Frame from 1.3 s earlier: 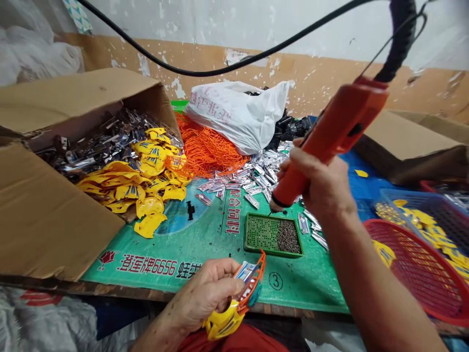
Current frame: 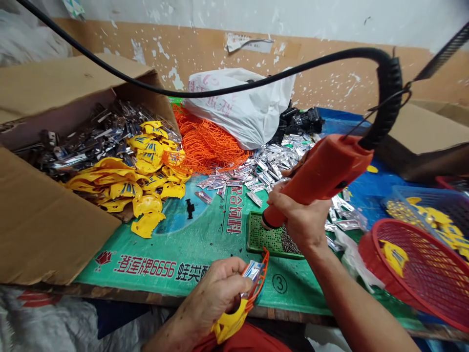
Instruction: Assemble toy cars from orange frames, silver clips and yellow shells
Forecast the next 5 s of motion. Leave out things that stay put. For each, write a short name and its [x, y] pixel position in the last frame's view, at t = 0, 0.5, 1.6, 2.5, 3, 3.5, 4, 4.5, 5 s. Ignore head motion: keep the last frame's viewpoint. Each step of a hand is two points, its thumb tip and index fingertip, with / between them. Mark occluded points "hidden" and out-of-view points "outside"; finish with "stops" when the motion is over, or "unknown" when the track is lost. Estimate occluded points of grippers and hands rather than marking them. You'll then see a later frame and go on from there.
toy car body with yellow shell: [243, 299] [244, 297] [242, 300] [270, 282] [271, 282] [270, 281] [271, 285] [255, 312] [250, 314]
red electric screwdriver: [319, 179] [378, 172] [365, 206] hidden hidden hidden hidden hidden hidden
left hand: [254, 284]/[252, 286] [256, 287]/[254, 287] [257, 286]/[256, 285] [277, 297]/[271, 312] [277, 297]/[272, 315] [274, 300]/[270, 318] [278, 300]/[272, 315] [270, 303]/[266, 301] [265, 294]/[261, 295]
right hand: [269, 189]/[282, 182] [310, 182]/[323, 164] [304, 215]/[311, 185] [329, 256]/[345, 219] unknown

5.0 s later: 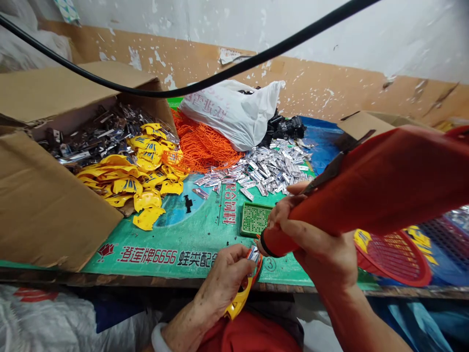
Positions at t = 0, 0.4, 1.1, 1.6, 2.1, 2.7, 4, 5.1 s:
toy car body with yellow shell: [246, 282] [242, 280] [224, 257] [226, 252] [230, 252] [233, 249] [235, 248] [239, 246]
red electric screwdriver: [363, 196] [369, 190] [307, 172] [303, 171] [301, 172] [332, 161] [313, 183] [318, 180]
left hand: [258, 265]/[255, 267] [253, 265]/[250, 266] [231, 240]/[231, 245] [234, 240]/[233, 244] [236, 244]/[237, 247] [242, 241]/[239, 245] [242, 233]/[235, 247] [233, 237]/[232, 252]
right hand: [279, 218]/[293, 190] [296, 217]/[303, 178] [269, 181]/[275, 182] [266, 182]/[275, 176] [263, 183]/[271, 179] [284, 174]/[296, 160] [272, 202]/[278, 167] [261, 205]/[268, 171]

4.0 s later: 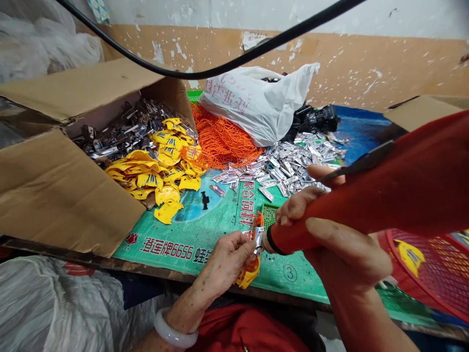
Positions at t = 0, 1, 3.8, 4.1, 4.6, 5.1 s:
toy car body with yellow shell: [253, 254] [256, 251] outside outside hidden hidden
red electric screwdriver: [370, 196] [379, 193] hidden hidden hidden [376, 114]
left hand: [261, 239]/[252, 252] [251, 241]/[249, 257] outside outside outside [172, 223]/[175, 217]
right hand: [307, 215]/[314, 169] [291, 216]/[301, 175] [103, 300]/[126, 277] outside outside [217, 192]/[219, 193]

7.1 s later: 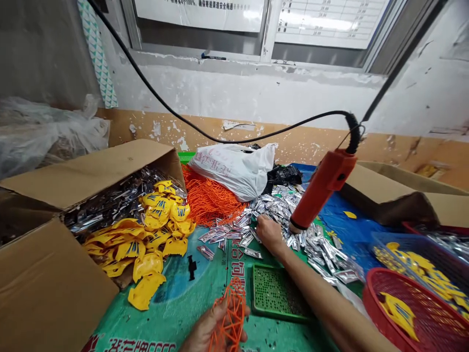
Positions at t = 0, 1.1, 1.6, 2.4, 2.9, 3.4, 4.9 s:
red electric screwdriver: [322, 189] [322, 189] [322, 189] [322, 189] [322, 189] [322, 189] [317, 232]
orange plastic car frame: [229, 321] [222, 311] [222, 296] [227, 296] [223, 296] [225, 315] [249, 340]
teal plastic windshield: hidden [231, 289] [245, 292] [235, 300] [229, 307] [226, 309] [249, 325]
left hand: [229, 299]/[240, 307] [217, 285]/[223, 279] [217, 285]/[221, 274] [226, 295]/[223, 285] [234, 306]/[228, 286] [233, 310]/[227, 293] [255, 323]/[253, 307]
right hand: [254, 225]/[257, 219] [232, 304]/[228, 284] [239, 303]/[238, 287] [232, 312]/[234, 286] [229, 320]/[230, 299] [325, 241]/[367, 211] [283, 239]/[290, 227]

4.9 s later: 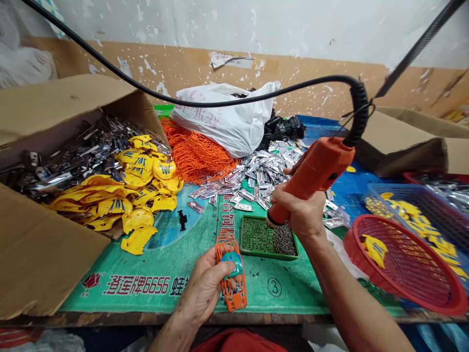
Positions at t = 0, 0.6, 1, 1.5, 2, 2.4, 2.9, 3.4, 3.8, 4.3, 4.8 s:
red electric screwdriver: [311, 178] [311, 180] [344, 177] hidden hidden [285, 218] hidden [331, 180] [324, 180] [320, 183] [320, 184]
right hand: [272, 190]/[281, 178] [271, 192]/[278, 186] [295, 191]/[307, 169] [262, 232]/[279, 181] [258, 238]/[272, 187] [257, 236]/[272, 189] [252, 247]/[263, 204] [281, 193]/[290, 182] [280, 194]/[293, 175] [277, 195]/[288, 194] [276, 197]/[286, 189]

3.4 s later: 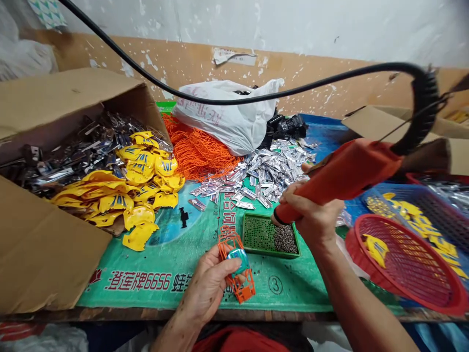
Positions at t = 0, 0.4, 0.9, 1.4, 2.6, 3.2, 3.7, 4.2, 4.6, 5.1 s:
red electric screwdriver: [339, 178] [332, 179] [328, 181] [328, 182] [320, 216] [324, 220] [336, 220] [339, 217] [349, 220] [375, 175]
left hand: [243, 259]/[238, 252] [242, 257]/[238, 248] [242, 256]/[238, 249] [242, 253]/[236, 248] [234, 250]/[230, 243] stops
right hand: [285, 191]/[294, 180] [283, 192]/[297, 173] [281, 194]/[291, 193] [279, 195]/[290, 188] [285, 236]/[294, 185] [284, 239]/[296, 193] [277, 248]/[281, 199] [271, 249]/[273, 202] [272, 258]/[274, 203] [308, 197]/[322, 164]

